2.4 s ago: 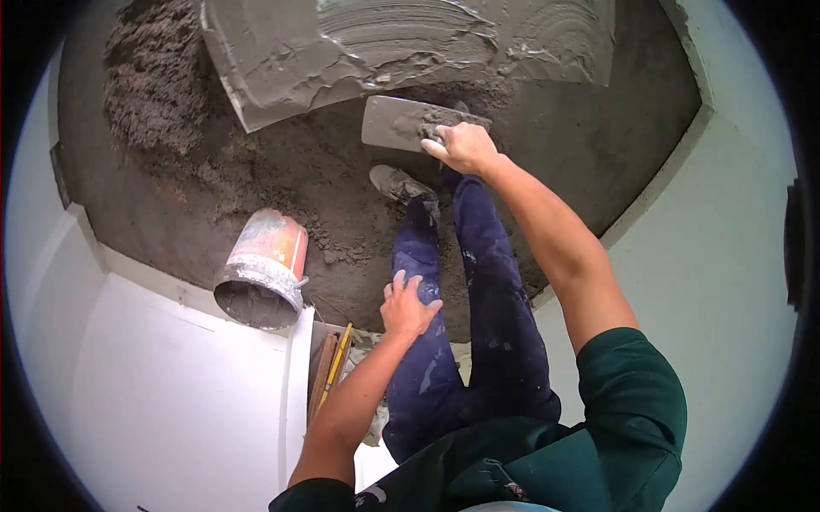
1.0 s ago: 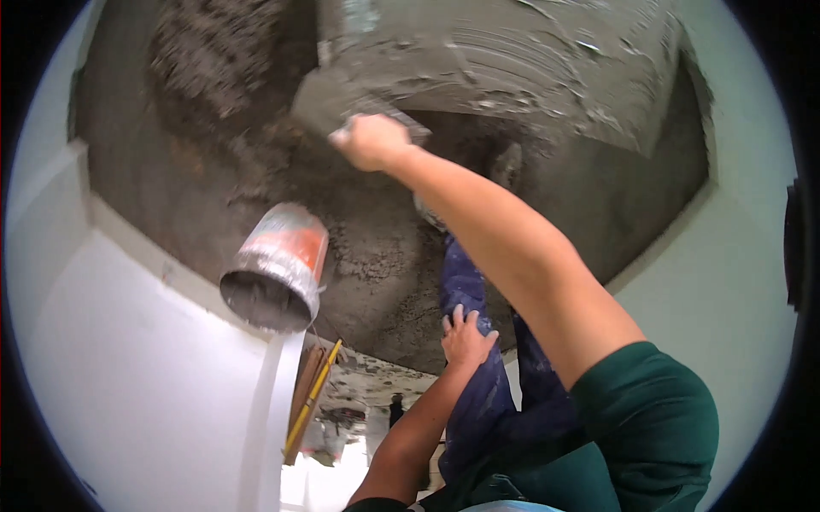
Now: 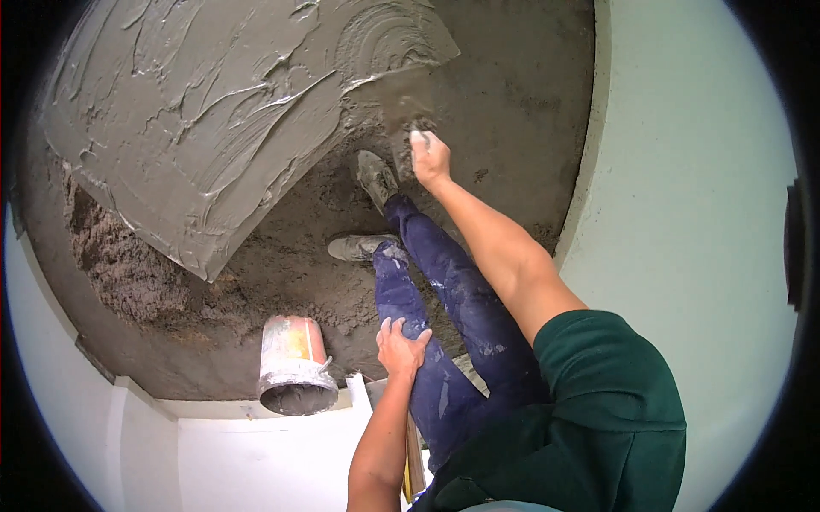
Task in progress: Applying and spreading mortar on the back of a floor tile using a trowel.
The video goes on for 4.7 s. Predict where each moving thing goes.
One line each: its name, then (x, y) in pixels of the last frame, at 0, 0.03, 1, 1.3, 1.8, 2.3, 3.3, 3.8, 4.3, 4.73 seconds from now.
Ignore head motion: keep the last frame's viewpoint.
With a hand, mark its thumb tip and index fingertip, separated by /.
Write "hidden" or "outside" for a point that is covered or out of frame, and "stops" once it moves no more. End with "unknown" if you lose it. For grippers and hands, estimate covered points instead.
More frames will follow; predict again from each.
rectangular steel trowel: (410, 122) (430, 119) (328, 193) (299, 238) (280, 385) (291, 388) (278, 400) stops
right hand: (408, 132)/(412, 141) (421, 132)/(421, 143) (350, 191)/(360, 175) (325, 237)/(335, 215) (296, 370)/(294, 351) (293, 367)/(289, 349) (312, 249)/(304, 218) (401, 146)/(404, 124) (436, 102)/(448, 85) (537, 160)/(542, 128)

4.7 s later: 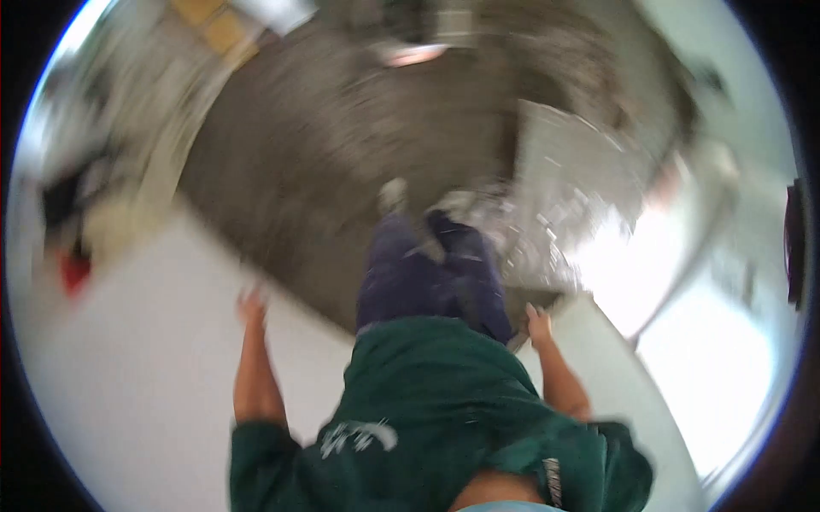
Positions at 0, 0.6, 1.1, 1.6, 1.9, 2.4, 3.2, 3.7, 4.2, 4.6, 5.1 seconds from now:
rectangular steel trowel: (452, 23) (452, 23) (452, 23) (452, 23) (452, 23) (452, 23) (452, 23) (456, 25) (523, 142) (567, 149) (620, 161)
large mortar-coated floor tile: (577, 198) (577, 198) (577, 198) (577, 198) (568, 203) (562, 203) (558, 194) stops
left hand: (227, 300)/(231, 291) (613, 6)/outside (420, 184)/(401, 180) (536, 95)/(517, 87) (540, 91)/(517, 83) (535, 96)/(513, 90) (430, 96)/(418, 98) (400, 188)/(387, 162) (421, 181)/(409, 151) (427, 197)/(414, 165) (428, 204)/(412, 171)
right hand: (506, 301)/(505, 307) (471, 345)/(463, 350) (479, 333)/(469, 335) (498, 302)/(482, 289) (506, 299)/(491, 284) (506, 295)/(488, 289) (496, 205)/(495, 209) (439, 27)/(442, 28) (516, 141)/(517, 147) (564, 153)/(566, 158) (627, 160)/(617, 168)

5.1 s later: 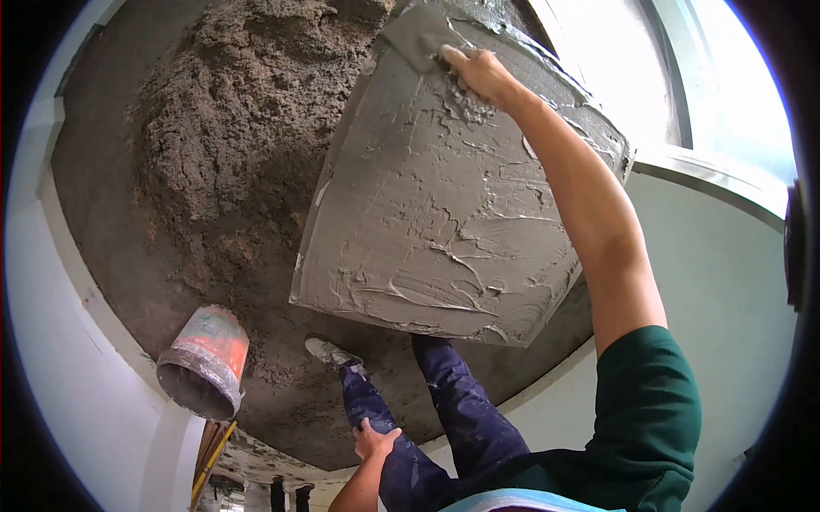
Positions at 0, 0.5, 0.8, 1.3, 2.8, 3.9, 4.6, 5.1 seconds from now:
rectangular steel trowel: (439, 58) (357, 100) (425, 100) (371, 195) (321, 300) (500, 359) (501, 357) (545, 326)
left hand: (399, 431)/(363, 419) (396, 434)/(361, 422) (394, 432)/(362, 419) (392, 432)/(360, 420) (366, 441)/(338, 423) (352, 445)/(328, 419) (365, 448)/(334, 422) (340, 439)/(318, 424)
right hand: (440, 50)/(452, 71) (357, 98)/(366, 111) (432, 98)/(432, 113) (363, 203)/(386, 200) (318, 326)/(333, 314) (503, 360)/(492, 367) (515, 358)/(501, 363) (557, 326)/(543, 333)

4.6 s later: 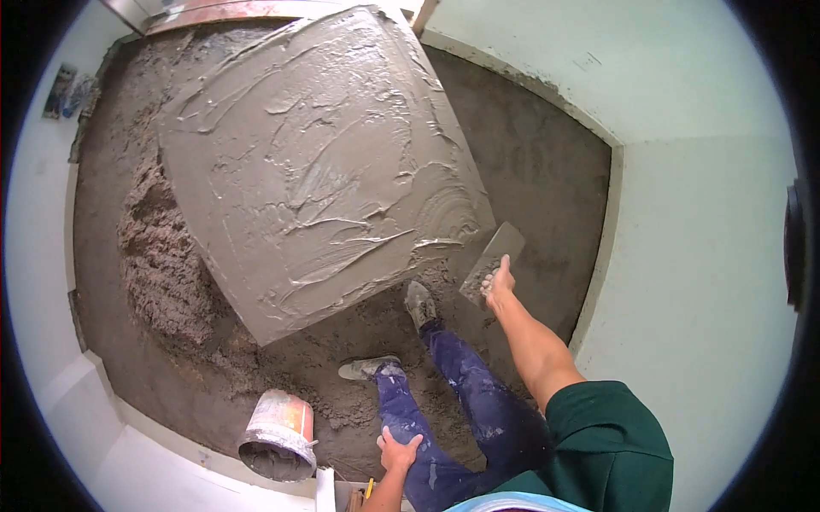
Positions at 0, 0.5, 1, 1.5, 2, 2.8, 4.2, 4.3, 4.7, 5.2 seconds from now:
rectangular steel trowel: (492, 264) (473, 205) (386, 35) (402, 9) (418, 36) (445, 165) (292, 459) stops
left hand: (422, 437)/(382, 428) (392, 441)/(371, 437) (433, 454)/(415, 460) (439, 421)/(423, 432) (452, 488)/(441, 498) (425, 401)/(420, 401) (460, 405)/(430, 406) (461, 404)/(431, 405) (467, 397)/(438, 401) (463, 394)/(443, 396)
right hand: (506, 254)/(496, 270) (485, 192)/(480, 210) (384, 35)/(381, 47) (403, 10)/(408, 23) (436, 33)/(438, 47) (476, 170)/(483, 182) (295, 409)/(316, 416) (308, 394)/(333, 397) (386, 301)/(409, 304) (485, 213)/(500, 228)

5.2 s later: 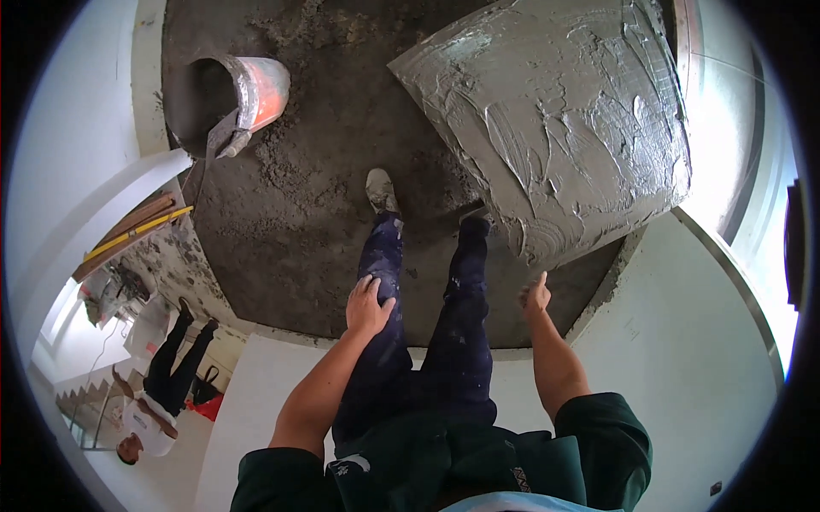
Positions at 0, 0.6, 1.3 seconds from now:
left hand: (392, 300)/(377, 278) (348, 276)/(329, 268) (180, 396)/(176, 417)

